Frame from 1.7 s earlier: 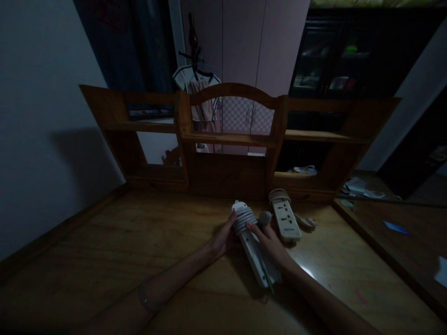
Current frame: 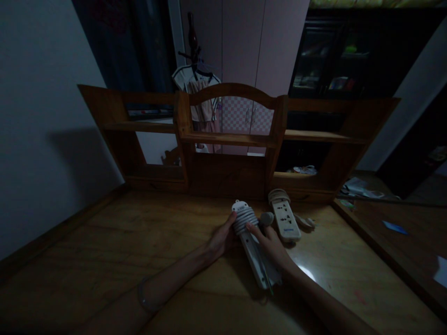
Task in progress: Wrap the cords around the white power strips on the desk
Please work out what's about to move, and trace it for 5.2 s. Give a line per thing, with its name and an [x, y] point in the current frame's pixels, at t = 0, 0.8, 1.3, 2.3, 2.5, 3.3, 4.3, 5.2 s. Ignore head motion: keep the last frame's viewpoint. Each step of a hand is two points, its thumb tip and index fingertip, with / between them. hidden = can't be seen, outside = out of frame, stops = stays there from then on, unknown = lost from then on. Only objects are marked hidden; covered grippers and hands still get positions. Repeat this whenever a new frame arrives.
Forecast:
white power strip with coiled grey cord: [255, 244] [255, 244] [256, 243] [254, 243] [255, 243] [255, 244] [254, 244] [273, 242]
right hand: [250, 225]/[248, 224] [249, 225]/[248, 222] [249, 228]/[250, 219] [250, 228]/[264, 203] [250, 228]/[262, 203] [249, 228]/[261, 204] [250, 227]/[256, 205] [268, 221]/[270, 204]

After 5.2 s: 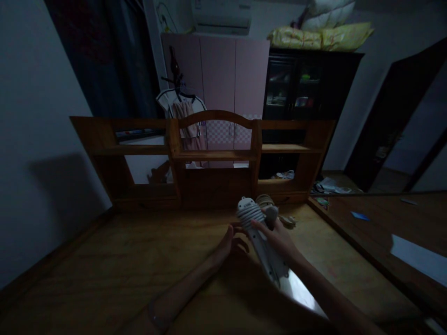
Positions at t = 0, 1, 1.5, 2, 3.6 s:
white power strip with coiled grey cord: [262, 238] [306, 219] hidden hidden [303, 218]
right hand: [256, 221]/[256, 208] [301, 199]/[304, 201] unknown

